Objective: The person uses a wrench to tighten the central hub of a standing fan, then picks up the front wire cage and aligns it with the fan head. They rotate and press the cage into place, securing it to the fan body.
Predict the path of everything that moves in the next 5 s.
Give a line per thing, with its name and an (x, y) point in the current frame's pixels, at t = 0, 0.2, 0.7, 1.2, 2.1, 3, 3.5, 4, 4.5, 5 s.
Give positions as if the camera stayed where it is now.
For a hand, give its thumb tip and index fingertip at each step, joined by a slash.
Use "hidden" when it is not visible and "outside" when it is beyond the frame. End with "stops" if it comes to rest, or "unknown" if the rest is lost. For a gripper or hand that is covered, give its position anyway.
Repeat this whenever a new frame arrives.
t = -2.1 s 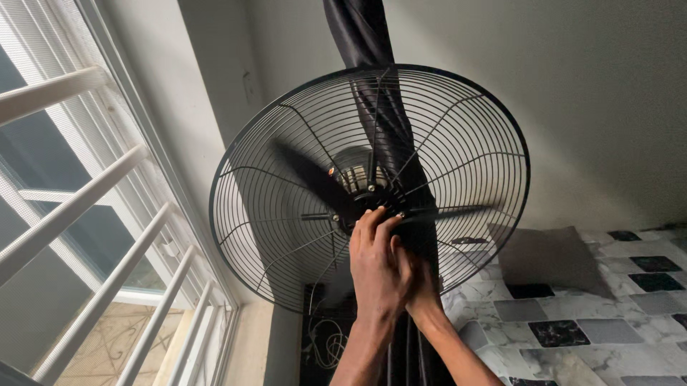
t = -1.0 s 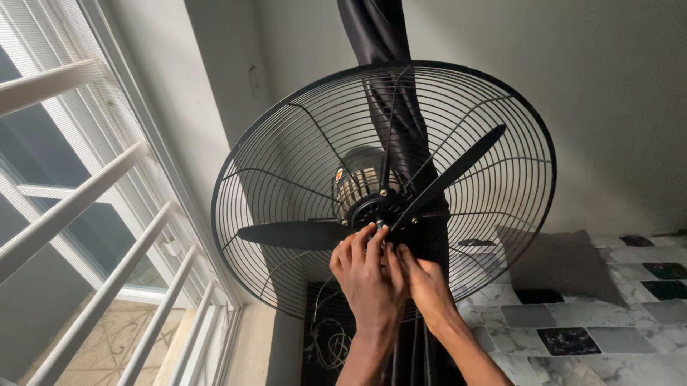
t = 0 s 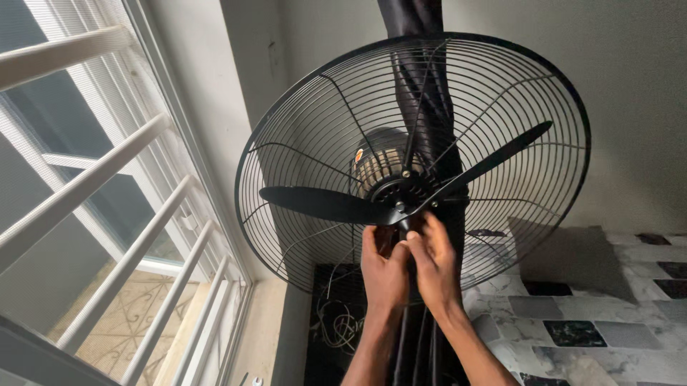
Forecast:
black three-blade fan propeller: (401, 211) (402, 212) (405, 220) (388, 227) stops
left hand: (403, 243)/(392, 223) (395, 247)/(382, 214) (397, 256)/(383, 217) (344, 309)/(340, 295) outside outside outside outside outside outside
right hand: (412, 234)/(418, 213) (403, 237)/(409, 215) (403, 245)/(413, 220) (388, 282)/(371, 286) outside outside outside outside outside outside

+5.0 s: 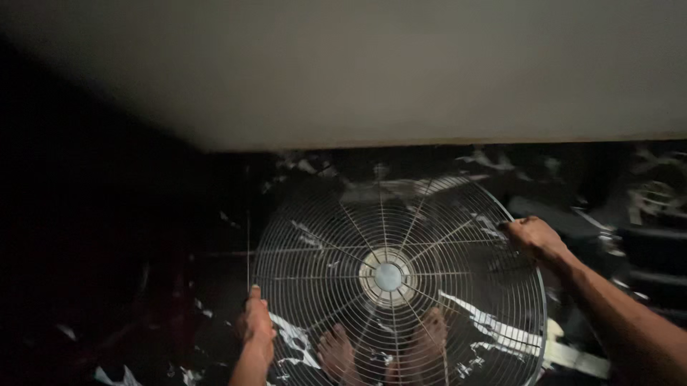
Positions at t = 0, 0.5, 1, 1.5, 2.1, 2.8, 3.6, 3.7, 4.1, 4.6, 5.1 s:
front wire fan cage with logo badge: (388, 277) (395, 316) (399, 320) (429, 308) (443, 281) (501, 311) (544, 361) (540, 368) outside outside (508, 385)
left hand: (255, 288)/(267, 305) (291, 265)/(290, 282) (313, 219)/(311, 218) (342, 192)/(340, 180) (383, 150)/(391, 141) (505, 106)/(480, 134) (579, 110)/(525, 137) (600, 117)/(556, 135) outside outside outside
right hand: (504, 225)/(516, 240) (523, 328)/(538, 334) outside outside outside outside outside outside outside outside outside

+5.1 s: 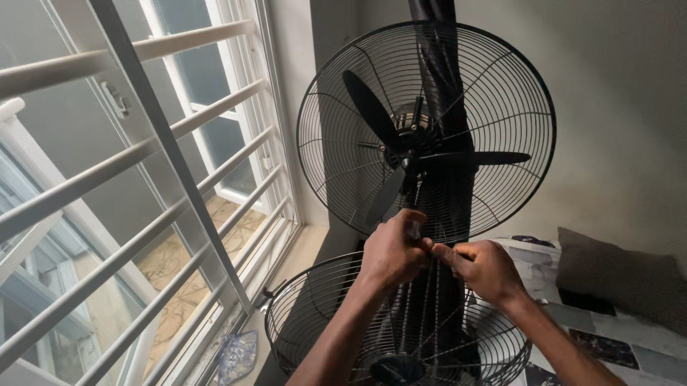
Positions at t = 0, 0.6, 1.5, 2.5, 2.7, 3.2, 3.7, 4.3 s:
front wire fan cage with logo badge: (397, 367) (404, 300) (442, 286) (415, 252) (420, 242) (415, 199) (421, 173) (412, 166)
left hand: (431, 247)/(420, 218) (246, 274)/(258, 283) (282, 201)/(300, 229) (290, 150)/(296, 152) (288, 154)/(296, 183) (284, 104)/(288, 135) (291, 91)/(299, 111) (326, 99)/(306, 96)
right hand: (434, 252)/(460, 278) (548, 209)/(542, 235) (589, 263)/(571, 275) (537, 125)/(526, 145) (539, 104)/(530, 126) (554, 128)/(545, 137) (537, 99)/(568, 86) (529, 100)/(564, 92)

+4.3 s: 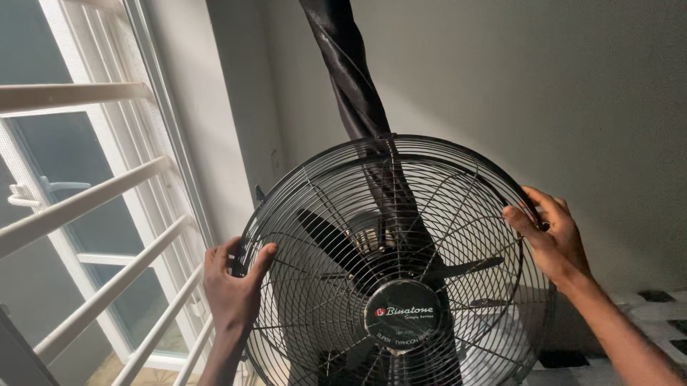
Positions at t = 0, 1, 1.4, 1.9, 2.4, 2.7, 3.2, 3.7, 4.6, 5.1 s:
front wire fan cage with logo badge: (404, 314) (398, 319) (397, 318) (397, 320) (396, 323) (395, 324) (393, 322) stops
left hand: (273, 250)/(244, 244) (269, 251)/(242, 247) (269, 251)/(242, 246) (268, 253)/(242, 246) (268, 256)/(240, 248) (266, 259)/(239, 250) stops
right hand: (509, 212)/(526, 190) (504, 224)/(520, 201) (503, 226)/(521, 202) (507, 230)/(521, 203) (507, 234)/(522, 206) (506, 235)/(522, 206) (507, 239)/(522, 209) (504, 242)/(524, 209) (503, 242)/(529, 208) (502, 242)/(533, 207)

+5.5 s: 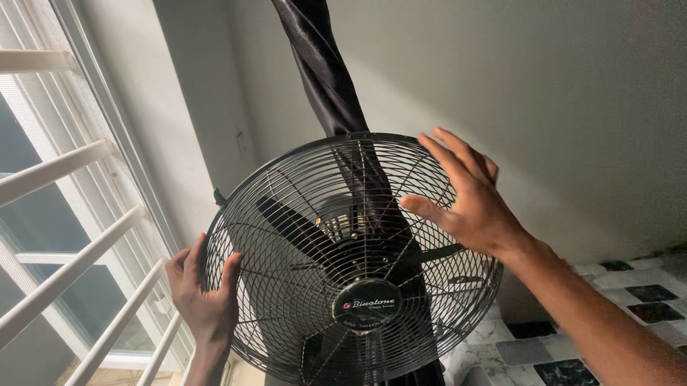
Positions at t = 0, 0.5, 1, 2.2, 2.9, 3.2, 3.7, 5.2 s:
left hand: (240, 256)/(204, 236) (239, 258)/(205, 239) (235, 258)/(204, 249) (224, 227)/(222, 231) (228, 220)/(227, 230) (226, 219)/(226, 229) (227, 218)/(230, 224) (226, 220)/(229, 223)
right hand: (409, 209)/(426, 142) (357, 198)/(375, 135) (356, 201)/(374, 139) (366, 213)/(375, 132) (369, 214)/(377, 133) (338, 213)/(345, 137) (241, 215)/(233, 190) (225, 207)/(242, 207)

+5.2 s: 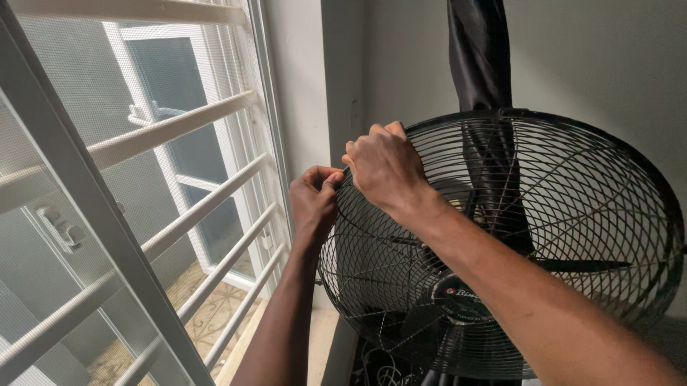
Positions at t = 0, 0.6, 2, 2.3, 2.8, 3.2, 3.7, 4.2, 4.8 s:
left hand: (337, 171)/(339, 175) (328, 176)/(335, 178) (320, 154)/(350, 172) (328, 159)/(350, 186) (325, 182)/(347, 189) (366, 126)/(371, 145) (369, 153)/(376, 166) (362, 124)/(388, 153) (325, 146)/(357, 176)
right hand: (345, 158)/(358, 162) (336, 177)/(336, 179) (355, 164)/(372, 166) (359, 163)/(375, 165) (358, 160)/(375, 162) (360, 164)/(375, 164) (361, 165)/(373, 156) (358, 169)/(373, 167) (360, 170)/(371, 167)

